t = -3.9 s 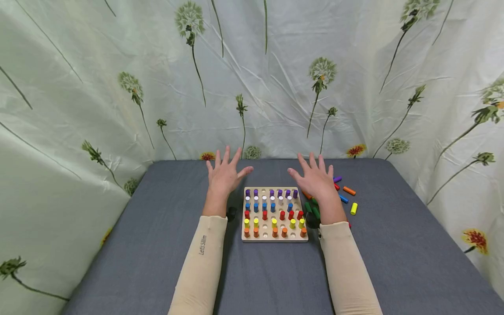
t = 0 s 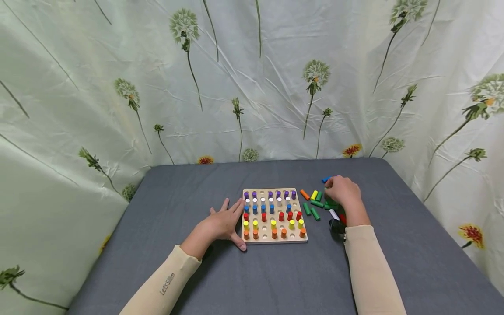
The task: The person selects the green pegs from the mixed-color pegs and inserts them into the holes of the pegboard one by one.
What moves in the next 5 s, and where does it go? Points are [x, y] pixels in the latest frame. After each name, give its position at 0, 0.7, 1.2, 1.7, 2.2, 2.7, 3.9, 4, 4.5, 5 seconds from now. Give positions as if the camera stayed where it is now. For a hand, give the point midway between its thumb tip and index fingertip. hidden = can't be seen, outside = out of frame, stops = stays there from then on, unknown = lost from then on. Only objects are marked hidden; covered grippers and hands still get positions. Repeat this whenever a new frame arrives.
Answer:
green peg: [328, 195] [297, 168] [273, 171] [257, 173] [248, 182] [248, 186] stops
right hand: [325, 190] [295, 169] [271, 170] [254, 172] [245, 181] [245, 186] [248, 180] [253, 174] [303, 168] [321, 187]

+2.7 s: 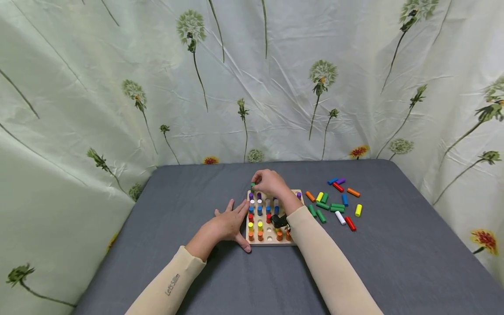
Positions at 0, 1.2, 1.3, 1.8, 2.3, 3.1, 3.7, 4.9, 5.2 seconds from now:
green peg: [324, 198] [324, 198] [324, 198] [324, 198] [324, 198] [322, 197] [313, 179] [264, 184] [262, 187]
right hand: [250, 187] [253, 181] [258, 175] [309, 170] [326, 189] [324, 199] [310, 177] [260, 183] [258, 186]

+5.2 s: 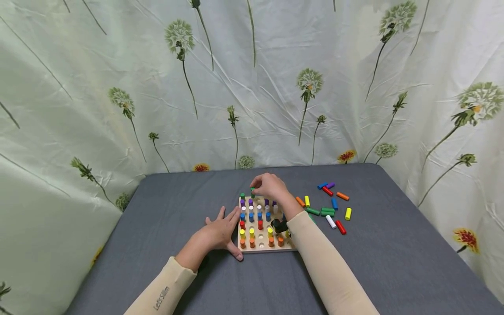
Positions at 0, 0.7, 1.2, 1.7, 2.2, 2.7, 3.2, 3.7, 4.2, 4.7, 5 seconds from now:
green peg: [303, 215] [303, 215] [303, 215] [303, 215] [303, 215] [303, 215] [303, 217] [302, 202] [291, 182] [272, 179] [262, 189]
right hand: [249, 192] [248, 195] [251, 192] [270, 182] [294, 190] [301, 213] [299, 214] [299, 196] [289, 179] [269, 177] [259, 186]

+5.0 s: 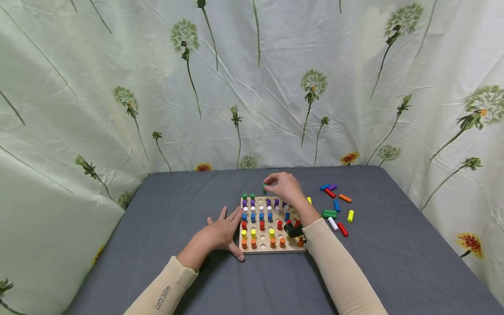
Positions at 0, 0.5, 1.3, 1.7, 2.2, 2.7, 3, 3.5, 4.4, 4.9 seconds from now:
green peg: [315, 212] [315, 212] [315, 212] [315, 212] [315, 212] [315, 212] [315, 212] [315, 213] [305, 192] [284, 188]
right hand: [262, 187] [256, 195] [256, 197] [258, 193] [278, 185] [307, 189] [311, 202] [312, 211] [303, 193] [283, 187]

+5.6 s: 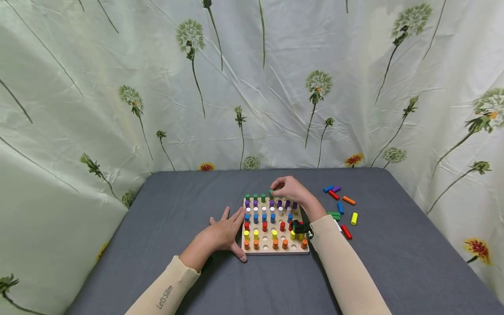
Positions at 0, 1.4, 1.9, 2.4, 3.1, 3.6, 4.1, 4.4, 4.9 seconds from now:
green peg: [318, 224] [318, 224] [318, 224] [318, 224] [318, 224] [318, 224] [314, 215] [312, 207] [307, 191]
right hand: [269, 193] [270, 197] [281, 190] [301, 196] [317, 221] [315, 224] [311, 217] [309, 207] [303, 192]

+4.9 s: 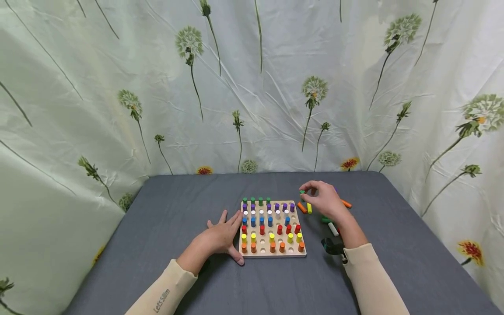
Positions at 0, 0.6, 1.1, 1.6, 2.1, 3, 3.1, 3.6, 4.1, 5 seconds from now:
green peg: [303, 193] [289, 178] [281, 185] [277, 194] [277, 197] stops
right hand: [300, 195] [285, 178] [279, 184] [275, 192] [274, 196] [274, 199] [274, 198] [283, 186] [309, 182] [328, 210]

